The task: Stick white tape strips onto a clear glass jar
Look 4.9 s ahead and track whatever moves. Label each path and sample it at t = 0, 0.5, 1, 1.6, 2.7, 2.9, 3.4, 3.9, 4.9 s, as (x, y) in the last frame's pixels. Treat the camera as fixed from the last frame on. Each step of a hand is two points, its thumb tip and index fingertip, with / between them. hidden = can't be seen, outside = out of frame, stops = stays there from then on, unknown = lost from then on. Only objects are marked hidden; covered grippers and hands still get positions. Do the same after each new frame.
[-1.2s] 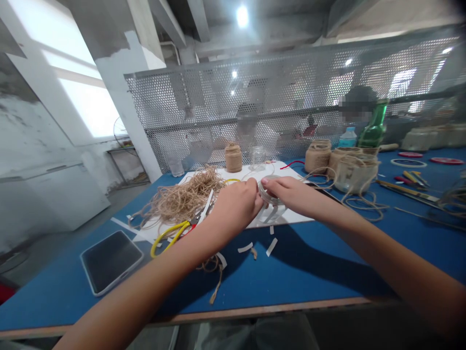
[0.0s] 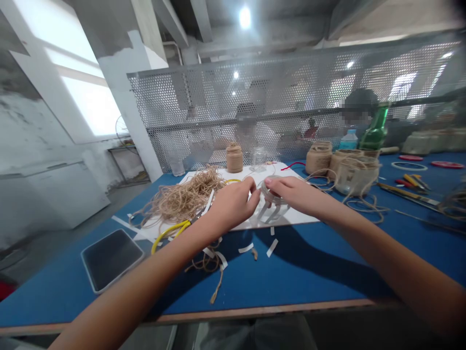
clear glass jar with white tape strips: (271, 199) (272, 200) (276, 180) (264, 194) stops
left hand: (258, 191)/(253, 195) (232, 211)/(227, 214) (218, 207)/(214, 208) (255, 195)/(248, 198) (250, 200)/(241, 200) (253, 200)/(242, 201) stops
right hand: (263, 178)/(268, 204) (272, 169)/(279, 191) (299, 147)/(282, 166) (265, 173)/(261, 189) (257, 185)/(252, 197) (258, 184)/(252, 195) stops

